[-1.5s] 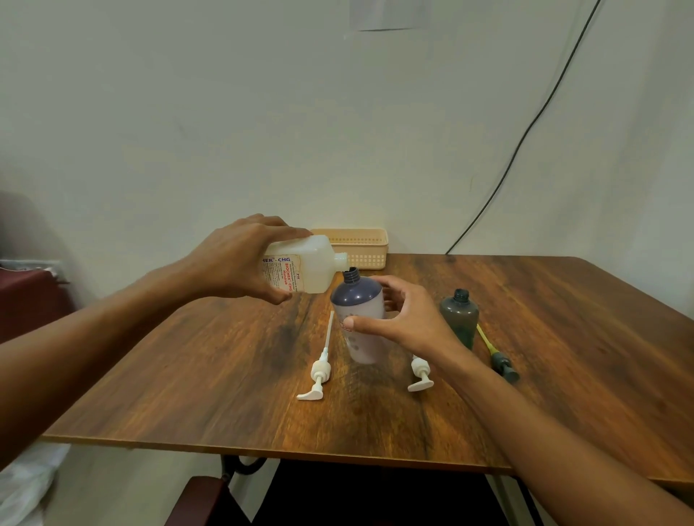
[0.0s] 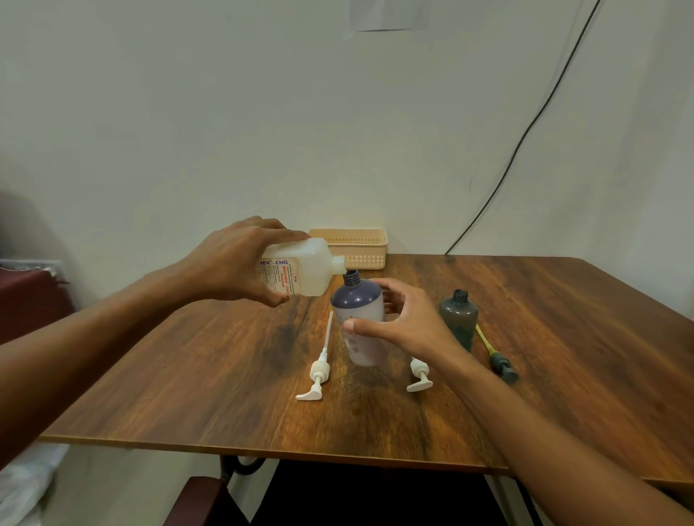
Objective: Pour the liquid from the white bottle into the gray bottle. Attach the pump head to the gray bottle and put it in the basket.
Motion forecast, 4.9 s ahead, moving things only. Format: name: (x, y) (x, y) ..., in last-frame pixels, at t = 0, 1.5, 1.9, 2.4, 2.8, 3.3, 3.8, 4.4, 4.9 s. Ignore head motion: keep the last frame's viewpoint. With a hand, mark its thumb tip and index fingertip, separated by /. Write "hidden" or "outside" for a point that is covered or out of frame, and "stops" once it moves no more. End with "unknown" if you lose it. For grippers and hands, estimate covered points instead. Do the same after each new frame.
white labeled square bottle: (290, 268) (277, 316) (272, 323) (261, 311) stops
gray bottle with blue top: (360, 319) (367, 317) (371, 312) (373, 288) (373, 262) (373, 262) (358, 266) (358, 267) (364, 274)
white pump head: (419, 368) (419, 368) (419, 368) (419, 368) (419, 368) (419, 368) (417, 369) (411, 276) (425, 104)
left hand: (293, 294)/(307, 228) (295, 326)/(273, 285) (290, 333)/(268, 297) (292, 297)/(253, 239) (368, 281)/(349, 208) (386, 280)/(362, 229) (376, 281)/(345, 233) (376, 284)/(346, 234) (382, 291)/(356, 235)
right hand: (349, 321)/(364, 279) (356, 318)/(372, 279) (360, 314)/(376, 275) (361, 291)/(377, 255) (362, 260)/(380, 224) (370, 266)/(383, 232) (423, 374)/(395, 360) (417, 288)/(401, 258) (427, 104)/(431, 94)

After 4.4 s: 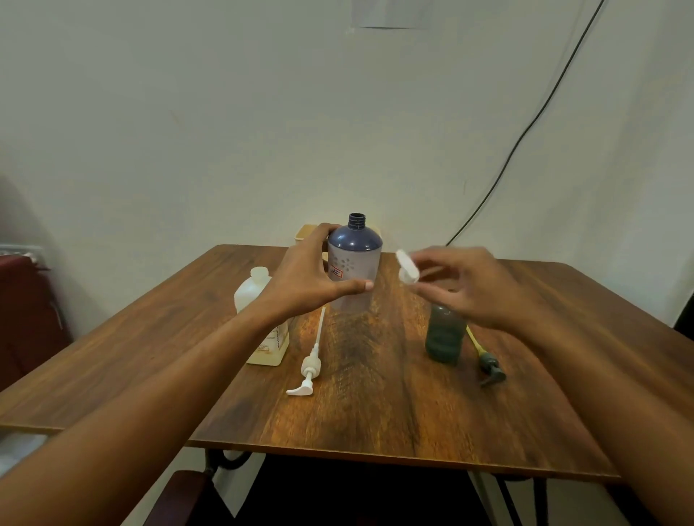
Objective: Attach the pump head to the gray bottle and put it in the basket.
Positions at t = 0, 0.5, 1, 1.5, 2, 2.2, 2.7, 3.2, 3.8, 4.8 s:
gray bottle with blue top: (354, 264) (360, 270) (362, 272) (361, 272) (363, 272) (365, 271) (369, 273) (374, 274) (376, 274) (351, 199)
white pump head: (409, 273) (431, 101) (387, 161) (373, 206) (369, 218) (373, 217) (380, 215) (384, 216) (389, 213) (351, 139)
left hand: (372, 281)/(343, 229) (378, 288)/(353, 231) (378, 289)/(355, 230) (380, 289)/(355, 231) (382, 287)/(355, 230) (384, 286)/(357, 228) (388, 287)/(360, 228) (392, 289)/(365, 227) (393, 285)/(368, 223) (365, 209)/(344, 164)
right hand: (412, 286)/(398, 256) (432, 103)/(435, 93) (388, 168)/(390, 152) (373, 211)/(377, 193) (370, 223)/(371, 205) (370, 222)/(375, 211) (368, 224)/(373, 220) (365, 226)/(376, 222) (369, 220)/(372, 218) (342, 151)/(351, 152)

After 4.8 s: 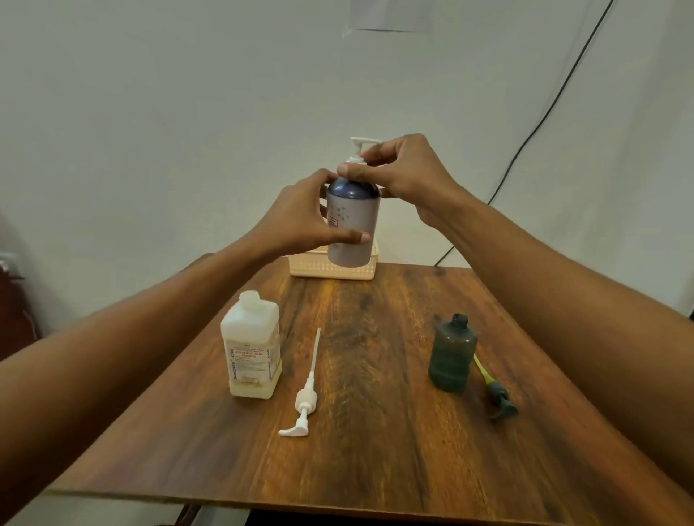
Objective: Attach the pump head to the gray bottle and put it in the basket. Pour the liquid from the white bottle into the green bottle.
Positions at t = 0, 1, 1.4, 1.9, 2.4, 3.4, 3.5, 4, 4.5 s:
gray bottle with blue top: (352, 220) (313, 229) (308, 238) stops
white pump head: (357, 158) (312, 201) (308, 214) stops
left hand: (367, 231)/(344, 179) (315, 232)/(308, 216) (305, 235)/(303, 227) (307, 237)/(298, 219) (318, 201)/(305, 175) (360, 217)/(340, 153) (354, 223)/(332, 164) (297, 274)/(275, 229) (278, 317)/(255, 276)
right hand: (342, 165)/(352, 166) (306, 212)/(316, 208) (302, 223)/(311, 221) (303, 220)/(314, 219) (330, 178)/(345, 176) (410, 178)/(419, 151) (414, 187)/(421, 160) (442, 265)/(440, 240) (437, 322)/(440, 290)

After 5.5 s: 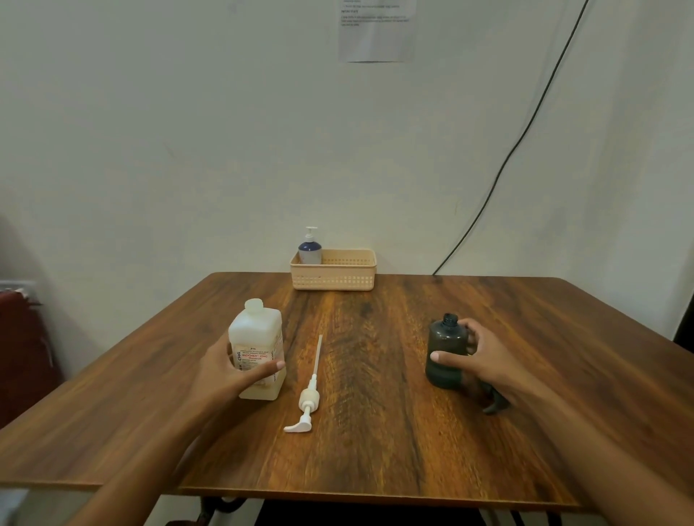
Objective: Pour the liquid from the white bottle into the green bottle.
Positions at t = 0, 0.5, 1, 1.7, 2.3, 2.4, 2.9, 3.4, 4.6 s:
white labeled square bottle: (258, 351) (264, 336) (306, 273) (326, 268) (325, 264) stops
green translucent bottle: (447, 351) (441, 341) (417, 279) (394, 282) (386, 286) (386, 286) (383, 291) (382, 297) (381, 303)
left hand: (277, 362)/(253, 327) (281, 344)/(260, 317) (327, 279)/(310, 261) (345, 278)/(321, 237) (336, 284)/(327, 229) (336, 284)/(327, 229) (329, 290)/(325, 230) (325, 287)/(326, 224) (320, 284)/(330, 223)
right hand: (435, 359)/(443, 330) (431, 346)/(438, 317) (408, 279)/(413, 254) (384, 280)/(396, 253) (375, 285)/(388, 255) (376, 285)/(388, 255) (373, 290)/(383, 261) (371, 294)/(382, 265) (373, 303)/(380, 269)

